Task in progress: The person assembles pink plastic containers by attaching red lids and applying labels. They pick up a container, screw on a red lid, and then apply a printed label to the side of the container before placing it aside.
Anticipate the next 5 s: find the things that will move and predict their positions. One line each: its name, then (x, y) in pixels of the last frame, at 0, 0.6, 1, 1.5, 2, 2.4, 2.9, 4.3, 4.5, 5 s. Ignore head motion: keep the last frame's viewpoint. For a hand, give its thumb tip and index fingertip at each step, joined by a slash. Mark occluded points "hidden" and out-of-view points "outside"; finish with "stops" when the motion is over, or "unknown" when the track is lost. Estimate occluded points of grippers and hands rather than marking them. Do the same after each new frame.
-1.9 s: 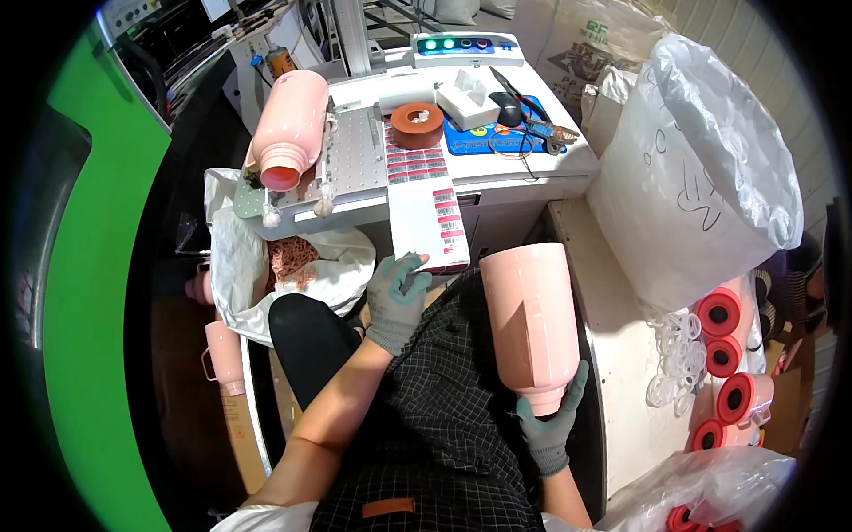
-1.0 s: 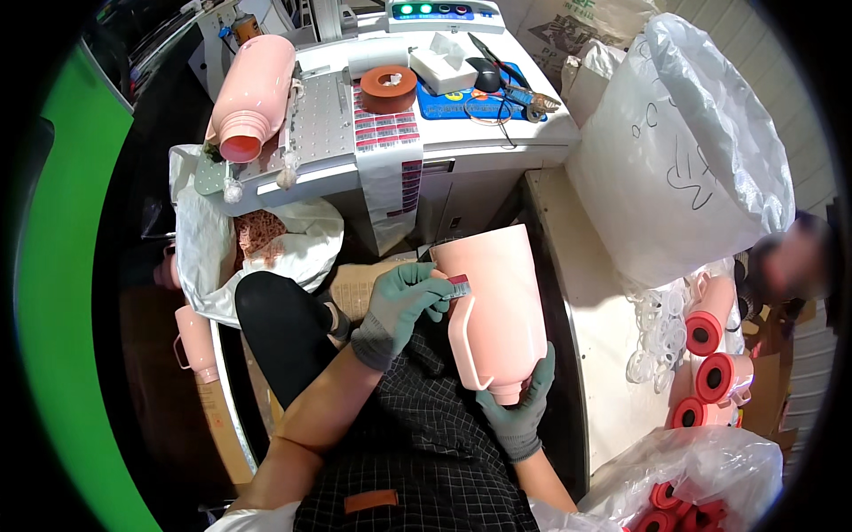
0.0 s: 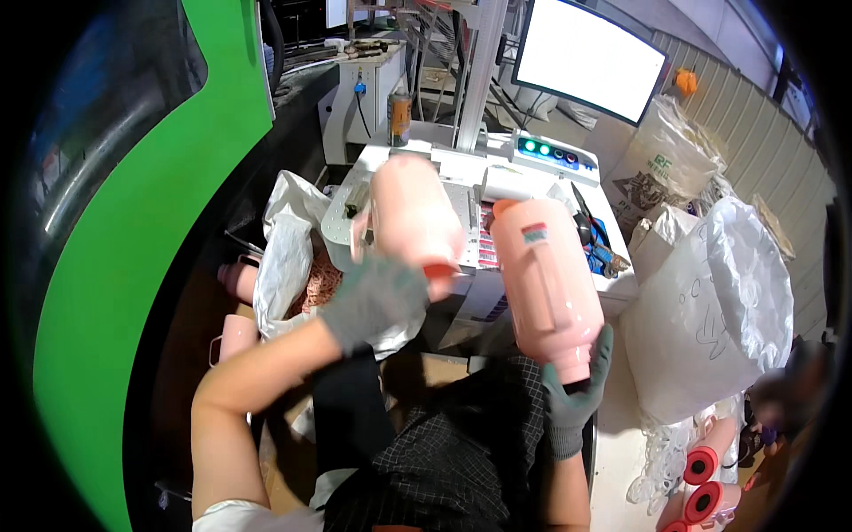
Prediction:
pink plastic container with handle: (547, 283) (408, 168) (399, 167) (409, 173) stops
pink plastic container with handle: (414, 219) (415, 435) (442, 427) (443, 438) (448, 433) (422, 392) (432, 400) (668, 476) (726, 438) (723, 401)
red round lid: hidden hidden hidden hidden outside (645, 495) (535, 434) (608, 493) (698, 460) (705, 402)
small red barcode label: (535, 234) hidden hidden hidden hidden hidden (445, 401) hidden hidden hidden
left hand: (417, 298)/(425, 283) (421, 449)/(433, 444) (419, 429)/(407, 417) (438, 419)/(465, 370) (452, 410)/(485, 375) (387, 339)/(399, 311) (351, 374)/(361, 362) (460, 448)/(458, 385) (480, 438)/(488, 392) (508, 459)/(534, 427)
right hand: (544, 368)/(606, 330) (377, 232)/(378, 181) (388, 258)/(402, 206) outside outside (653, 501)/(665, 487) (528, 440)/(550, 425) (644, 494)/(649, 471) (699, 487)/(696, 473) unknown

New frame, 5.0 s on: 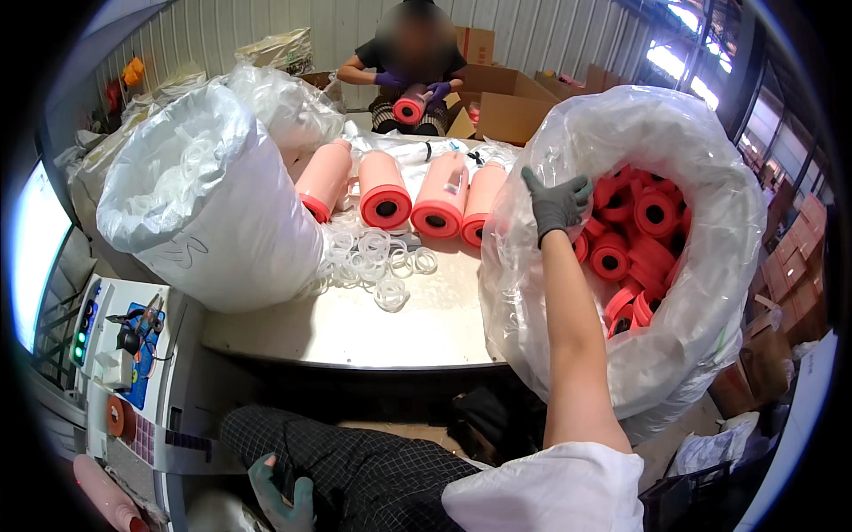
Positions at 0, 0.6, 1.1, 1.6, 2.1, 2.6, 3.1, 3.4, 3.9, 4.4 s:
pink plastic container with handle: outside outside outside outside outside outside outside outside (253, 519) outside
clear plastic bag of red lids: (626, 253) (656, 267) (621, 285) (599, 291) stops
left hand: (306, 481)/(270, 457) (282, 510)/(266, 494) (309, 490)/(290, 474) (297, 519)/(267, 516) outside outside outside outside (326, 506)/(284, 487) (325, 494)/(270, 466)
right hand: (526, 176)/(589, 184) (611, 196)/(619, 201) (468, 358)/(496, 304) (353, 425)/(337, 389) (316, 508)/(294, 501) (338, 520)/(326, 510) outside (286, 510)/(281, 517) (315, 517)/(311, 508) (321, 503)/(307, 497)

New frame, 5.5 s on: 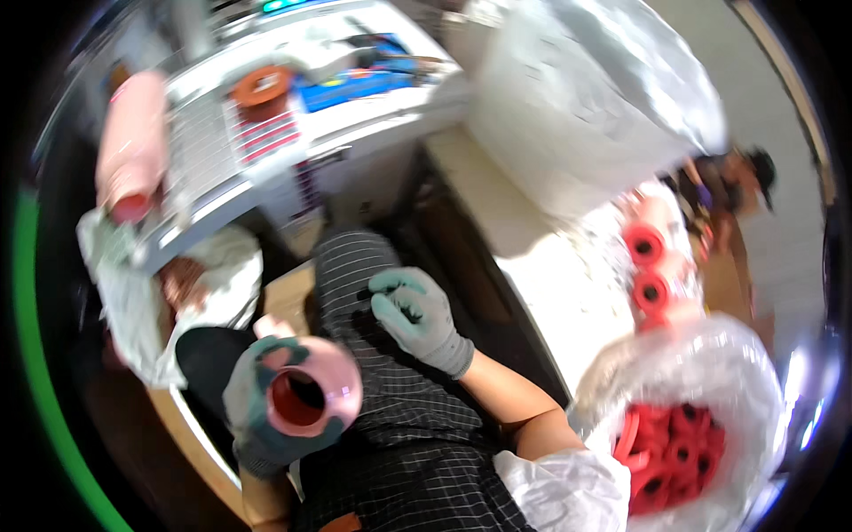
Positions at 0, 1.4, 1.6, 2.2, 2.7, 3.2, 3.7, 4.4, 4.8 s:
pink plastic container with handle: (313, 386) (388, 366) (378, 374) (347, 374) (309, 377) (310, 375) (316, 388) (479, 263) (458, 279)
white strip of labels: (282, 180) (282, 180) (282, 180) (282, 180) (282, 180) (282, 180) (282, 180) (282, 180) (302, 207)
white translucent sealing ring: hidden (560, 262) (562, 253) (326, 304) (323, 320) (322, 335) (328, 348) hidden hidden
left hand: (335, 408)/(299, 353) (366, 366)/(340, 315) (349, 364)/(325, 309) (352, 372)/(339, 338) (322, 366)/(313, 342) (302, 361)/(297, 347) (310, 350)/(302, 335) (279, 228)/(259, 223) (337, 278)/(314, 250)
right hand: (379, 305)/(388, 303) (551, 258)/(564, 253) (557, 247)/(563, 244) (346, 364)/(331, 332) (327, 395)/(327, 366) (322, 396)/(323, 375) (322, 400)/(335, 385) (544, 323)/(517, 301) (479, 359)/(526, 303)

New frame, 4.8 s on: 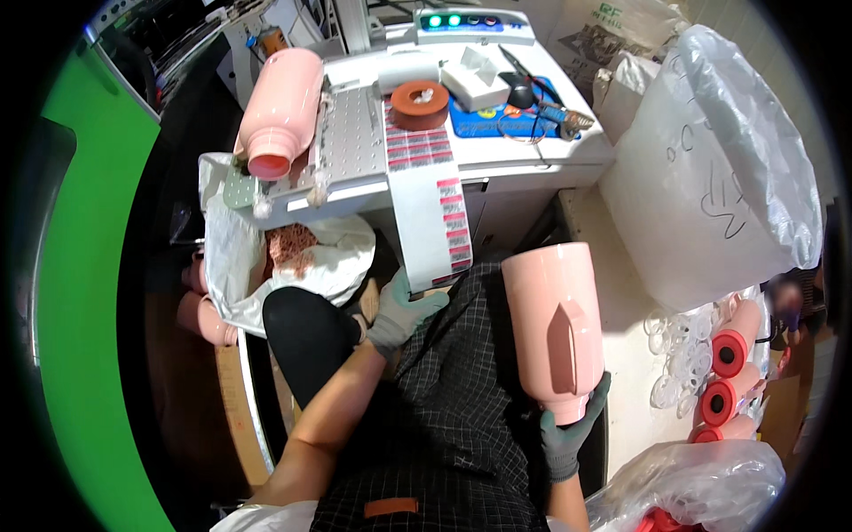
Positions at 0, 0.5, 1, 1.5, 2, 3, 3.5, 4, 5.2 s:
pink plastic container with handle: (281, 109) (281, 109) (281, 109) (281, 109) (281, 109) (332, 415) (339, 397) (353, 386) (442, 367)
pink plastic container with handle: (555, 330) (539, 327) (539, 328) (524, 334) (515, 337) (302, 122) (288, 100) (286, 108) (286, 108)
small red barcode label: hidden hidden (442, 287) (477, 309) (477, 306) hidden hidden hidden (453, 354)
white strip of labels: (430, 219) (429, 218) (430, 221) (426, 186) stops
left hand: (443, 294)/(429, 262) (430, 288)/(407, 242) (432, 295)/(427, 285) (456, 309)/(459, 306) (469, 302)/(461, 299) (361, 410)/(349, 397) (354, 371)/(339, 329) (298, 364)/(308, 315) (369, 345)/(386, 347)
right hand: (544, 410)/(605, 372) (525, 410)/(591, 374) (524, 411)/(591, 374) (512, 413)/(575, 376) (501, 413)/(565, 383) (345, 207)/(308, 155) (286, 170)/(255, 134) (530, 344)/(574, 314) (526, 400)/(555, 358)

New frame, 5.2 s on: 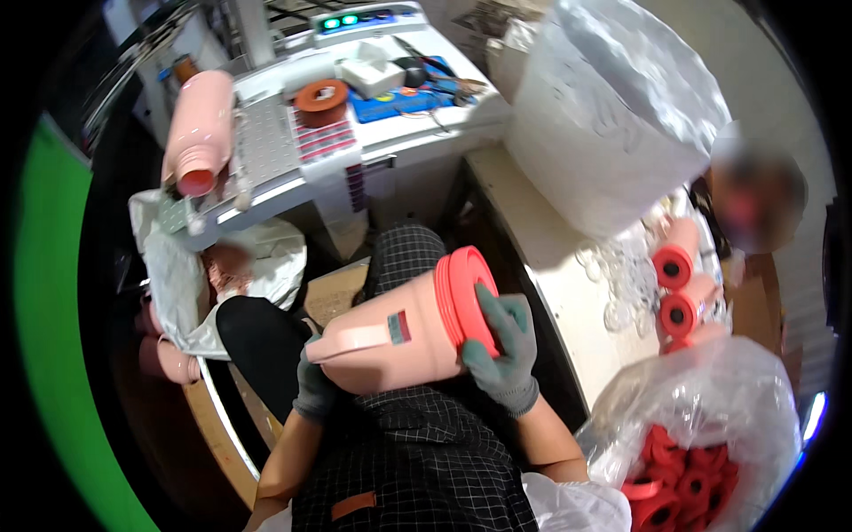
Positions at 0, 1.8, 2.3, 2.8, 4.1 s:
pink plastic container with handle: (390, 340) (502, 322) (521, 368) (685, 236) hidden
red round lid: (469, 302) (542, 299) (523, 318) (654, 272) hidden
left hand: (319, 339)/(334, 337) (400, 347)/(386, 289) (462, 425)/(477, 405) (408, 372)/(415, 345) (207, 330)/(209, 330)
right hand: (470, 339)/(485, 293) (548, 308)/(529, 294) (515, 328)/(507, 311) (673, 308)/(662, 287) (470, 279)/(477, 277)

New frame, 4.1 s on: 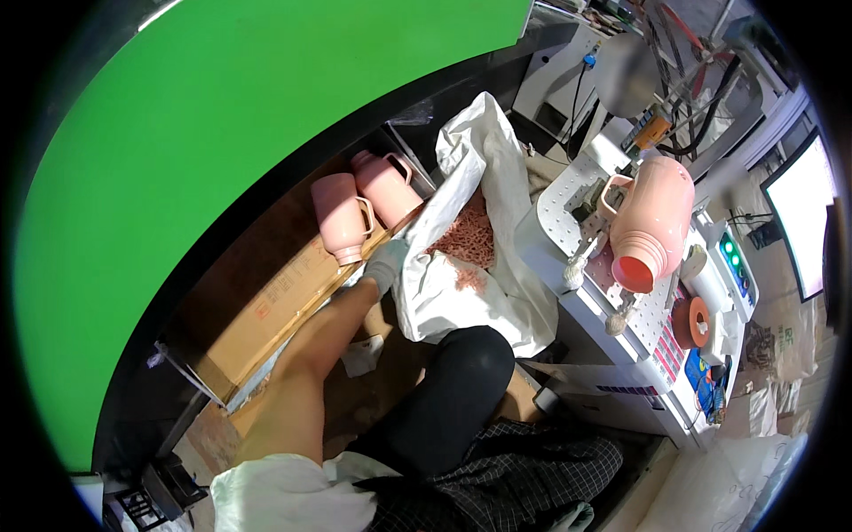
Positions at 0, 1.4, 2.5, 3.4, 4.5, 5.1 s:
pink plastic container with handle: (387, 189) (371, 175) (552, 484) (520, 482) (533, 506) (541, 517)
left hand: (393, 247)/(393, 248) (373, 201)/(361, 187) (493, 427)/(504, 392) outside/(560, 518) (512, 513)/(563, 480) (520, 519)/(575, 501)
right hand: (581, 503)/(580, 502) (584, 513)/(583, 515) (564, 513)/(612, 483) outside/(517, 529) outside outside

